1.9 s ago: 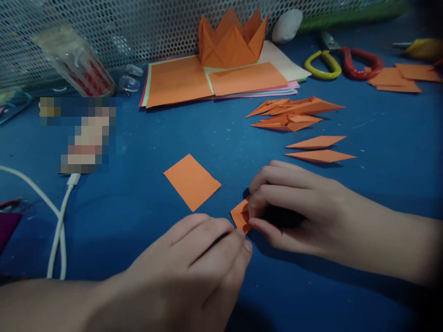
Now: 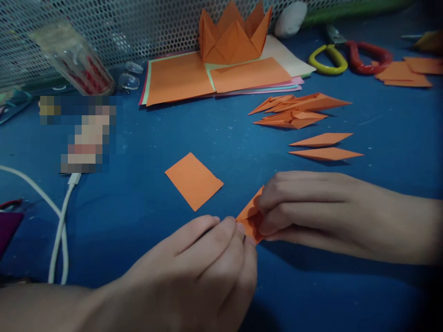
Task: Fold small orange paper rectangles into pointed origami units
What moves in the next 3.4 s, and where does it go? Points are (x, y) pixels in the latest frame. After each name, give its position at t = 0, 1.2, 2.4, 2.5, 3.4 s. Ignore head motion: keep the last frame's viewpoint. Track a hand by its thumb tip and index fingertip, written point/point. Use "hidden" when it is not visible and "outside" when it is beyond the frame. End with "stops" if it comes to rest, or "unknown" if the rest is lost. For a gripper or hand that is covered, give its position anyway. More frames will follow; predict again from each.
partly folded orange paper: (253, 219) (249, 222) (258, 216) (264, 219) (276, 236)
left hand: (241, 262)/(251, 249) (255, 262)/(247, 260) (247, 268)/(252, 252) (245, 255)/(250, 241) (240, 254)/(253, 235)
right hand: (261, 226)/(261, 240) (253, 224)/(259, 241) (263, 207)/(249, 208) (265, 212)/(247, 209) (253, 212)/(256, 226)

